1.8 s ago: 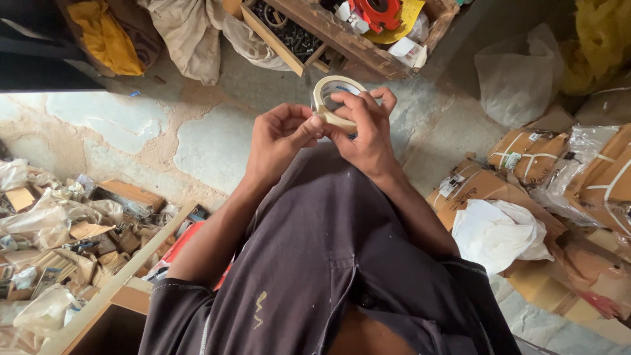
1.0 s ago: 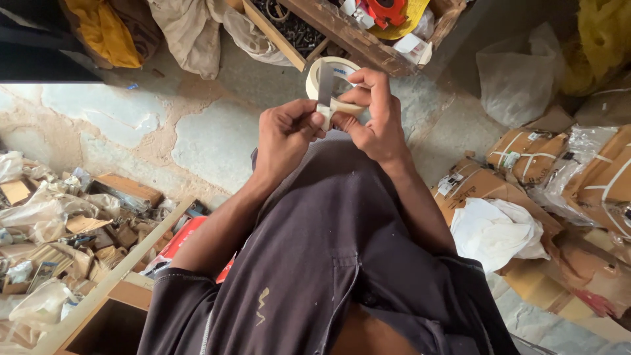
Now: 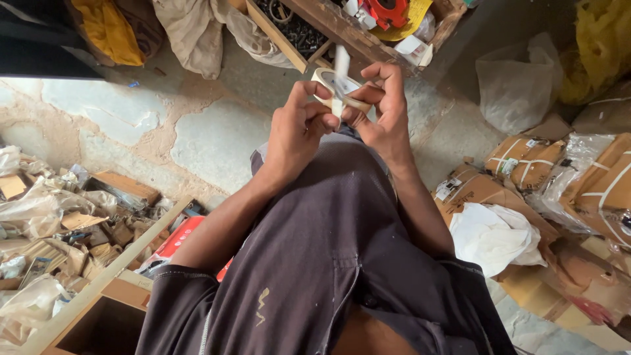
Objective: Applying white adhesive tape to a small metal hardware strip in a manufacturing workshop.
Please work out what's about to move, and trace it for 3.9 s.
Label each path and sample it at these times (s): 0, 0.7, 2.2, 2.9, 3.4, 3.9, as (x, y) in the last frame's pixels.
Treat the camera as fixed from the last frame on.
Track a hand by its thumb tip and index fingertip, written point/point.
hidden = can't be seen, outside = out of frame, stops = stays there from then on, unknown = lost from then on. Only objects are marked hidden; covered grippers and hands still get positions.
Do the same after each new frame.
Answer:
roll of white masking tape: (342, 93) (338, 94) (348, 93) (320, 83) (346, 83) (334, 83)
thin metal blade strip: (340, 79) (326, 87) (330, 72) (338, 68) (362, 76) (360, 71)
left hand: (334, 111)/(320, 95) (338, 120)/(311, 97) (322, 104)/(318, 95) (322, 104)/(330, 102) (336, 105)/(342, 102) (334, 100)/(336, 95)
right hand: (338, 111)/(367, 74) (335, 116)/(365, 78) (331, 124)/(356, 80) (349, 86)/(367, 62) (355, 122)/(430, 51) (361, 80)/(449, 43)

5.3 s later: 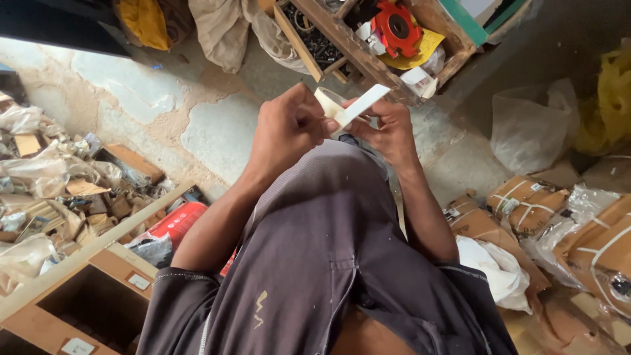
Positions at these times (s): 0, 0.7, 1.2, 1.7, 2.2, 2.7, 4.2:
roll of white masking tape: (340, 108) (329, 100) (318, 124) (308, 111) (319, 109) (312, 116) (302, 121)
thin metal blade strip: (359, 106) (331, 98) (304, 94) (327, 101) (325, 98) (312, 95) (305, 112)
left hand: (335, 122)/(315, 120) (322, 118)/(319, 109) (292, 124)/(295, 118) (309, 126)/(308, 119) (317, 129)/(309, 118) (295, 121)/(298, 116) (287, 125)/(293, 122)
right hand: (345, 125)/(346, 105) (329, 117)/(332, 99) (316, 128)/(310, 110) (325, 123)/(314, 103) (322, 119)/(319, 102) (312, 130)/(317, 89) (303, 143)/(298, 124)

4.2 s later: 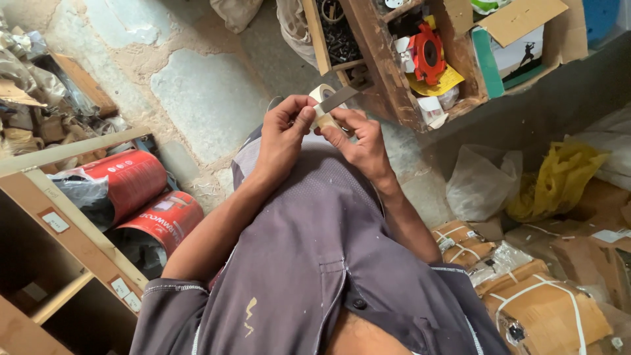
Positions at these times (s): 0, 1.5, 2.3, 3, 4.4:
roll of white masking tape: (329, 108) hidden (408, 11) outside hidden
thin metal blade strip: (334, 101) (288, 85) (283, 87) (208, 116) outside
left hand: (313, 107)/(319, 106) (288, 97)/(290, 92) (281, 102)/(287, 101) (215, 135)/(219, 131) outside
right hand: (324, 131)/(323, 110) (302, 94)/(291, 97) (382, 37)/(380, 22) (386, 5)/outside outside

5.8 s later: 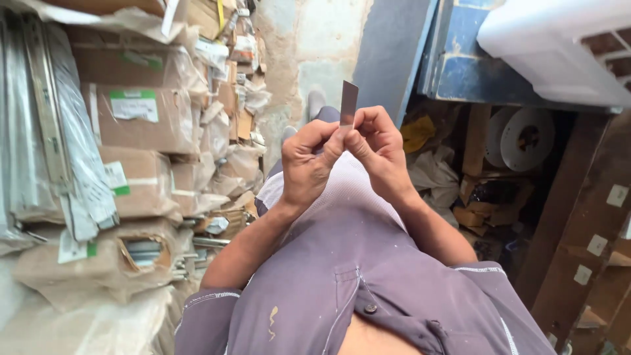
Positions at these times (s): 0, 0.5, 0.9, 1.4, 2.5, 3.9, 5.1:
thin metal blade strip: (348, 108) outside outside outside hidden hidden outside
left hand: (343, 134)/(346, 130) outside outside outside outside outside outside
right hand: (351, 135)/(353, 127) outside outside outside unknown

